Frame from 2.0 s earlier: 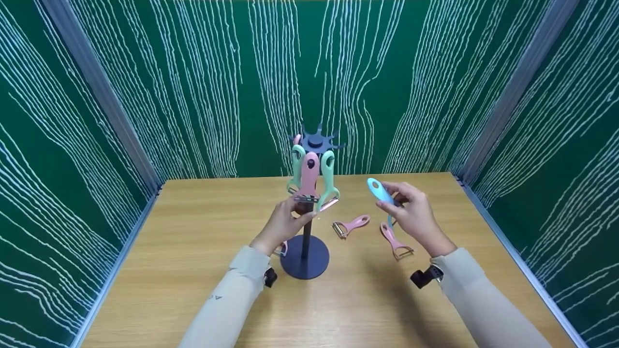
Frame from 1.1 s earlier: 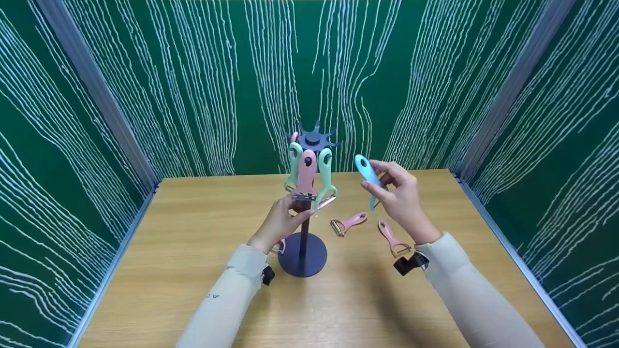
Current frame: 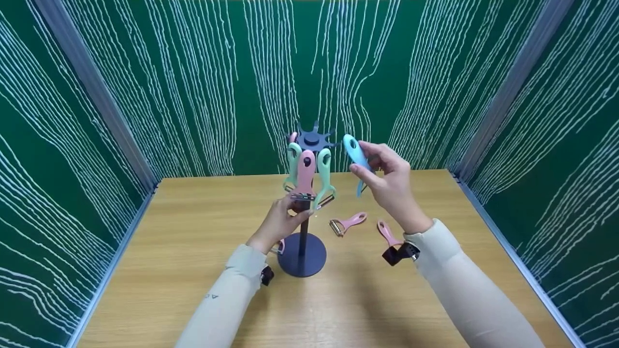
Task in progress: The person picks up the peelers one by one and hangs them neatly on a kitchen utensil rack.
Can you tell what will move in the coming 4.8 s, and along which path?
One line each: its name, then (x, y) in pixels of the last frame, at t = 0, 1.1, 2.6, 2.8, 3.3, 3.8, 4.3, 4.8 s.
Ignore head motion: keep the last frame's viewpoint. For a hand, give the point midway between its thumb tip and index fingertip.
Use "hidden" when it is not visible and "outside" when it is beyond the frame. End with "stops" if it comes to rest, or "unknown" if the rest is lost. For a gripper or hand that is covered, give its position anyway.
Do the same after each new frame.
blue peeler: (361, 161) (342, 165) (336, 168) stops
right hand: (367, 153) (349, 156) (378, 177) (382, 184) (385, 198) (386, 210) (392, 213) (397, 216)

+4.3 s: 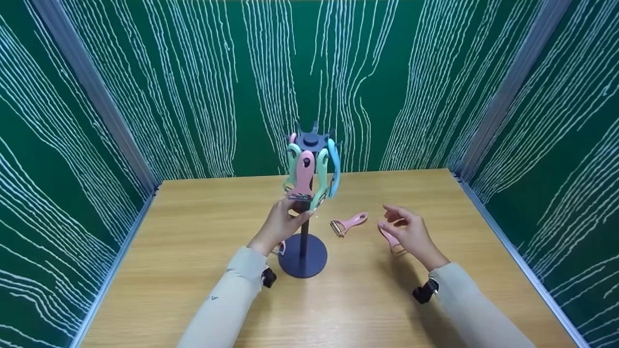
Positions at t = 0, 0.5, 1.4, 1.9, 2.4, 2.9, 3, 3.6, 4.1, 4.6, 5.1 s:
pink peeler: (392, 241) (392, 241) (392, 241) (388, 233) (388, 234) (388, 234) (388, 235) (396, 230) (393, 225) (387, 215) (382, 203)
right hand: (393, 212) (398, 215) (401, 223) (400, 227) (399, 231) (398, 234) (399, 234) (404, 230) (404, 219) (400, 211) (394, 200)

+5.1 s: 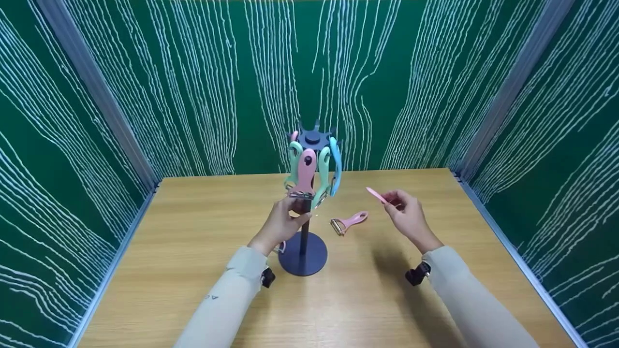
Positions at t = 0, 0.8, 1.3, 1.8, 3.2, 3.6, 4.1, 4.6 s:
pink peeler: (383, 201) (377, 182) (370, 171) (363, 162) (342, 153) (340, 155) stops
right hand: (395, 199) (387, 178) (381, 169) (374, 158) (353, 144) (352, 149) (353, 150) (364, 156)

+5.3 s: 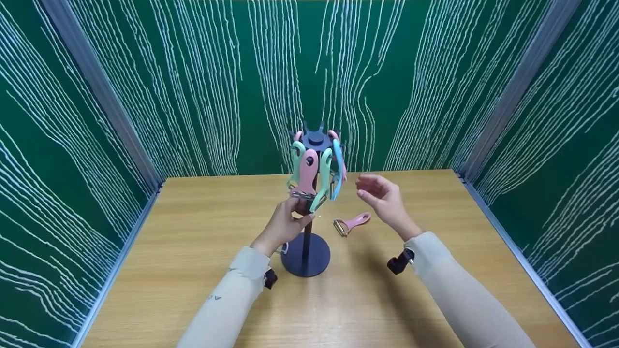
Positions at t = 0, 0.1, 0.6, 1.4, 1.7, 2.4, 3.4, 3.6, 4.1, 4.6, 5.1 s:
pink peeler: (352, 223) (352, 223) (352, 223) (352, 223) (352, 223) (352, 223) (349, 225) (348, 226) (351, 227) (361, 219) (364, 206)
right hand: (371, 184) (370, 187) (364, 199) (370, 202) (373, 200) (377, 210) (370, 223) (368, 227) (370, 225) (367, 210) (366, 197)

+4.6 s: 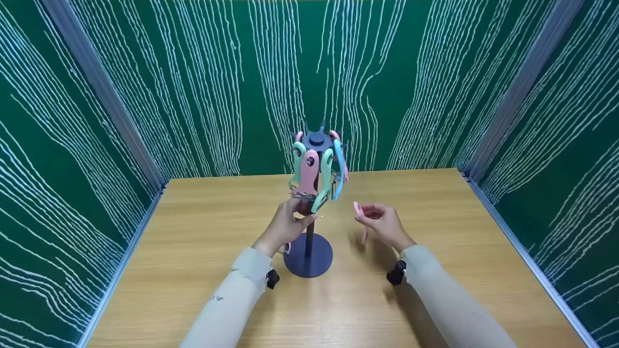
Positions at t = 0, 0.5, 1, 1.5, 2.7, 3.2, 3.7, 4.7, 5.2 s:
pink peeler: (364, 219) (366, 207) (369, 192) (368, 176) (359, 143) (352, 135) (346, 134) (338, 137) (326, 129)
right hand: (369, 210) (368, 197) (374, 185) (377, 171) (373, 138) (366, 130) (361, 127) (354, 134) (360, 141)

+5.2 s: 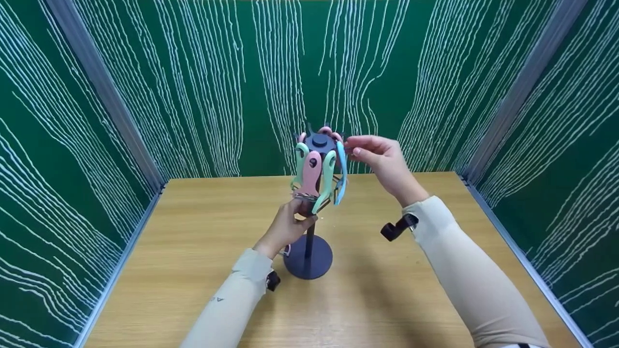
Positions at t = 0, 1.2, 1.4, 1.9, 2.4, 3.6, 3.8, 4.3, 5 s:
pink peeler: (286, 248) (286, 248) (286, 248) (286, 248) (286, 248) (287, 238) (288, 237) (288, 236) (282, 234)
left hand: (329, 212) (312, 210) (304, 213) (291, 221) (286, 226) (299, 231) (300, 232) (302, 235) (299, 232)
right hand: (361, 143) (355, 194) (350, 201) (333, 212) (323, 214) stops

